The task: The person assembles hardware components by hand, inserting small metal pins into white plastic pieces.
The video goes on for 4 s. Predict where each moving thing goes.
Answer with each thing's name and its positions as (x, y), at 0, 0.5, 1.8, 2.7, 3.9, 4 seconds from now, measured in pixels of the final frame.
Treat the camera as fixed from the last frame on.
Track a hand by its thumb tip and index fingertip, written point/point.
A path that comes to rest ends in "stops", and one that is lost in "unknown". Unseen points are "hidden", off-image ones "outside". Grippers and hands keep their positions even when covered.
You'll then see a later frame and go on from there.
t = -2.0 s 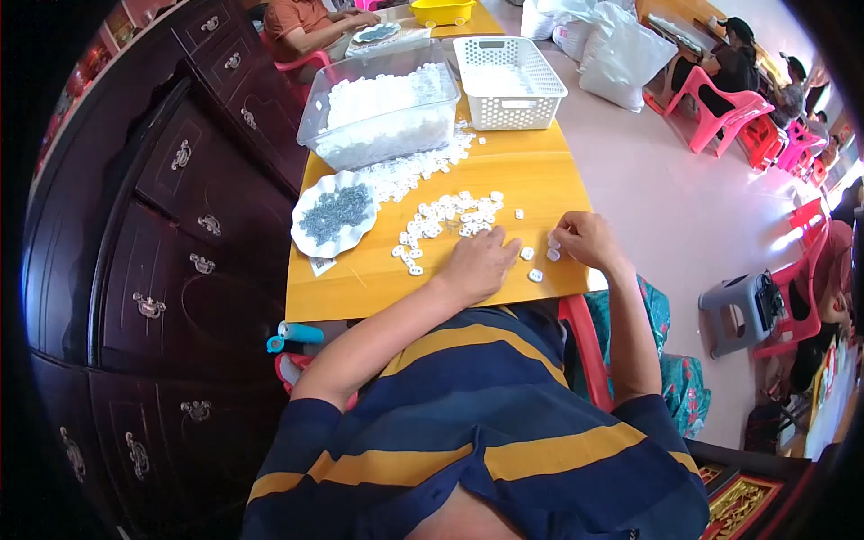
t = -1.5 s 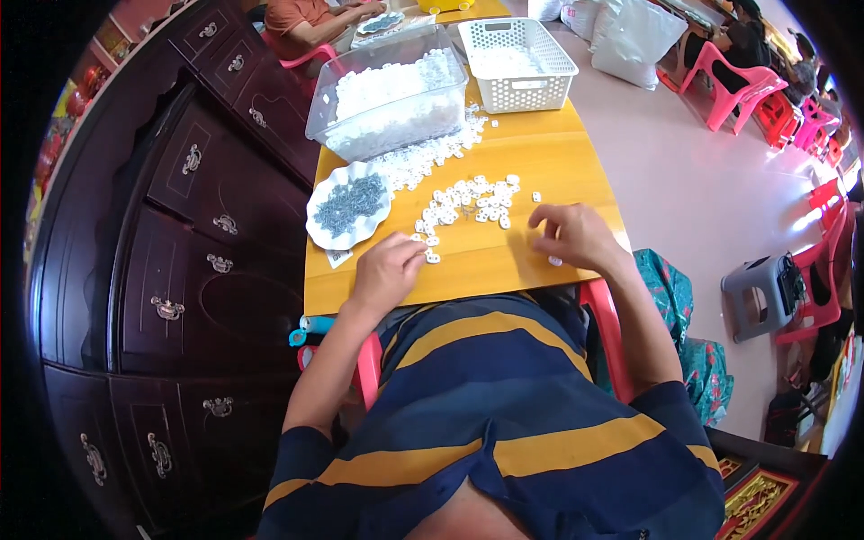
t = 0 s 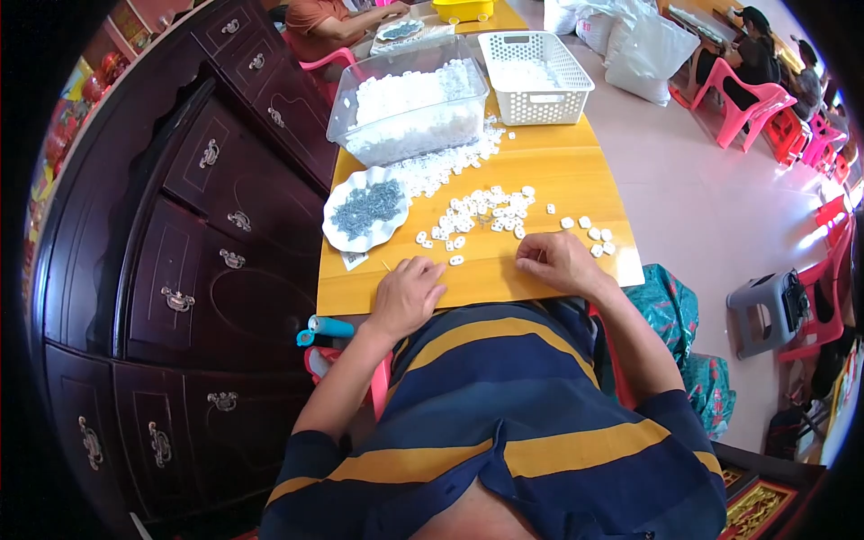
white plastic piece with two holes: (520, 232) (520, 232) (506, 236) (521, 216) (482, 244) (482, 244)
left hand: (442, 289)/(442, 270) (442, 315)/(440, 308) (471, 252)/(470, 231) (462, 312)/(464, 294) (460, 248)/(461, 246) (462, 249)/(463, 246)
right hand: (521, 263)/(524, 260) (509, 269)/(512, 265) (512, 233)/(513, 242) (520, 212)/(518, 219) (484, 242)/(483, 240) (484, 243)/(483, 240)

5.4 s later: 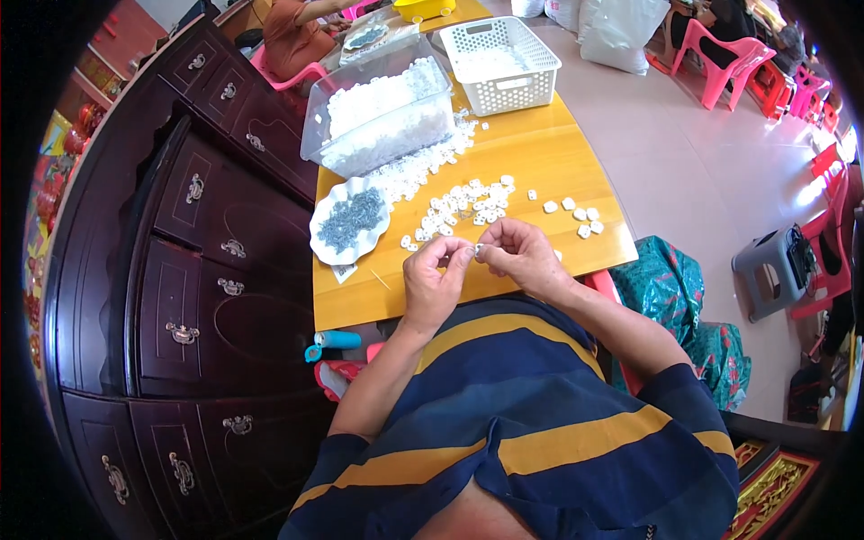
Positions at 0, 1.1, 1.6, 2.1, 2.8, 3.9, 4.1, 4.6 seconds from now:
white plastic piece with two holes: (478, 250) (495, 231) (490, 238) (485, 248) (483, 251) (483, 248) (482, 250) (489, 245)
white plastic piece with two holes: hidden hidden hidden (460, 250) (469, 253) (479, 249) (478, 252) (486, 247)
small metal pin: (474, 248) (492, 234) (487, 239) (482, 248) (480, 252) hidden hidden hidden
left hand: (468, 249)/(468, 249) (447, 261)/(444, 250) (450, 257)/(450, 246) (463, 261)/(460, 240) (469, 264)/(470, 246) (486, 255)/(484, 233) (487, 259)/(481, 235) (487, 251)/(485, 236)
right hand: (478, 251)/(481, 249) (500, 226)/(500, 226) (492, 237)/(493, 235) (487, 247)/(487, 244) (484, 252)/(484, 250) (490, 236)/(484, 246) stops

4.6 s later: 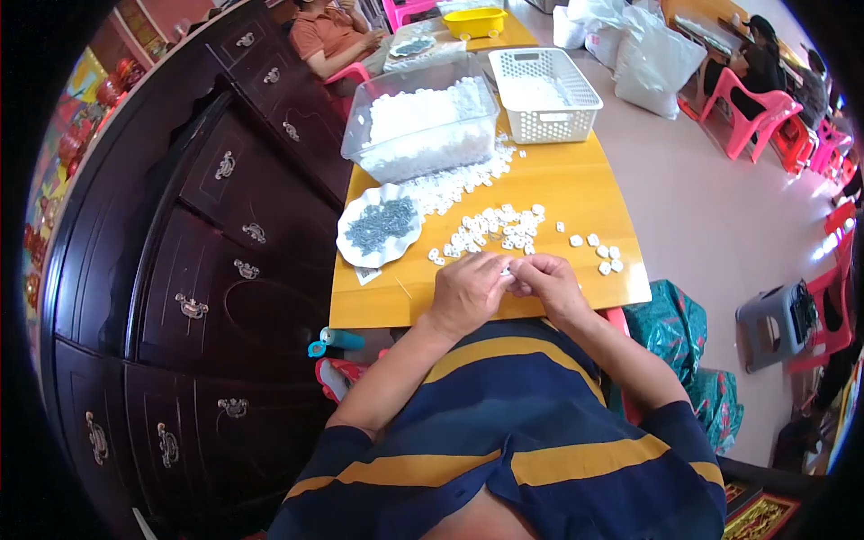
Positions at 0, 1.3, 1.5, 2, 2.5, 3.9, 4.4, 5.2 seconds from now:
white plastic piece with two holes: (509, 270) hidden hidden hidden (571, 237) (574, 246) stops
white plastic piece with two holes: (506, 271) hidden hidden hidden (571, 237) (574, 246) stops
left hand: (508, 276)/(509, 261) (505, 290)/(505, 277) (488, 289)/(491, 282) (505, 298)/(511, 293) (505, 299)/(511, 294) (498, 311)/(505, 302) (430, 339)/(439, 320) (427, 341)/(445, 311)
right hand: (513, 265)/(507, 275) (553, 254)/(552, 260) (557, 246)/(560, 247) (565, 237)/(572, 243) (574, 231)/(579, 240) (640, 243)/(642, 246) (641, 257)/(634, 275) (642, 252)/(638, 272)

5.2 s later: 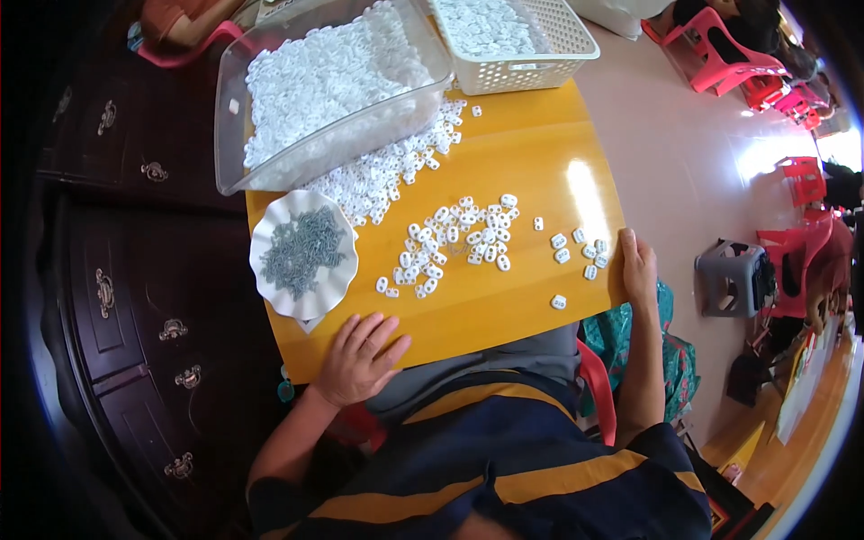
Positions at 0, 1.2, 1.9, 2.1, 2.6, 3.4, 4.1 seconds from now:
left hand: (394, 367)/(407, 338) (469, 280)/(468, 245) (469, 293)/(464, 260) (464, 289)/(462, 257) (460, 294)/(458, 268) (455, 354)/(455, 335) (482, 363)/(479, 356)
right hand: (626, 229)/(618, 244) (532, 261)/(535, 253) (517, 461)/(473, 437) outside (608, 511)/(591, 493) (495, 258)/(499, 246) (486, 255)/(487, 250)

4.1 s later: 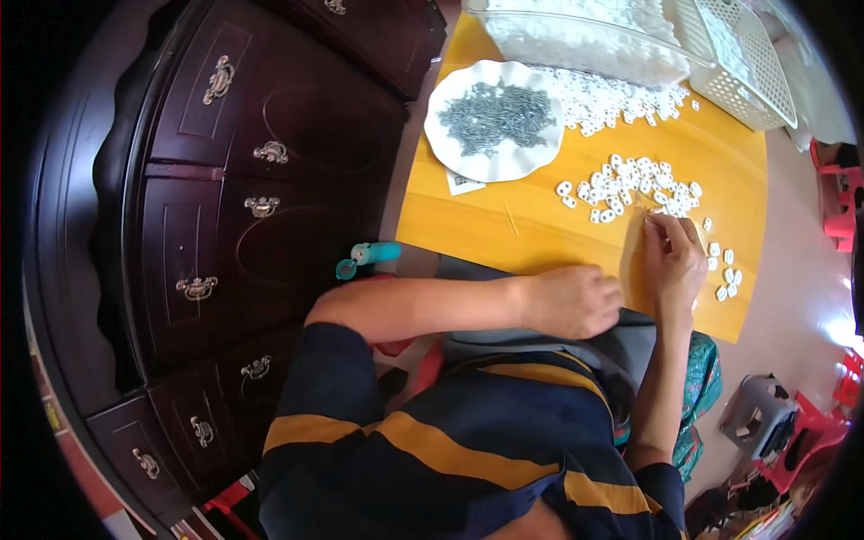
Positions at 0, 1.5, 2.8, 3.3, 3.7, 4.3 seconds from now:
white plastic piece with two holes: hidden (649, 276) (634, 287) (631, 286) (633, 287) (638, 283)
small metal pin: hidden (616, 282) (637, 284) stops
left hand: (595, 322)/(595, 313) (608, 282)/(613, 278) (629, 281)/(648, 265) (629, 279)/(648, 269) (631, 281)/(646, 268) (619, 270)/(640, 246)
right hand: (653, 225)/(656, 221) (655, 278)/(651, 264) (643, 287)/(639, 283) (636, 286)/(636, 284) (638, 287)/(637, 287) (645, 285)/(641, 281)

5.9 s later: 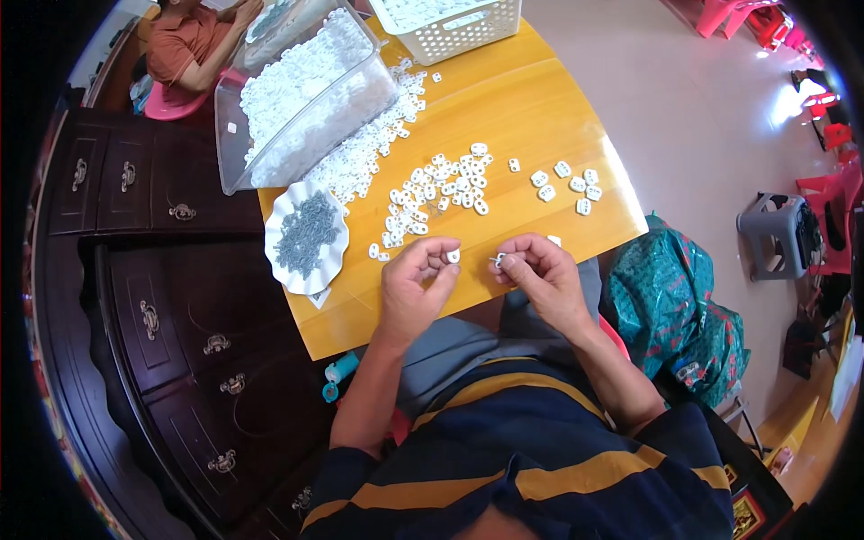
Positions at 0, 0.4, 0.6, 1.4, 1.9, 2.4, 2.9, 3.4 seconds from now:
white plastic piece with two holes: (454, 255) (461, 265) (459, 260) (475, 266) (482, 270) (483, 269) (485, 269) (492, 263)
left hand: (451, 262)/(451, 251) (460, 271)/(463, 260) (459, 267)/(461, 253) (472, 277)/(478, 252) (476, 278)/(484, 254) (477, 278)/(490, 254) (478, 278)/(489, 255) (505, 280)/(502, 237)

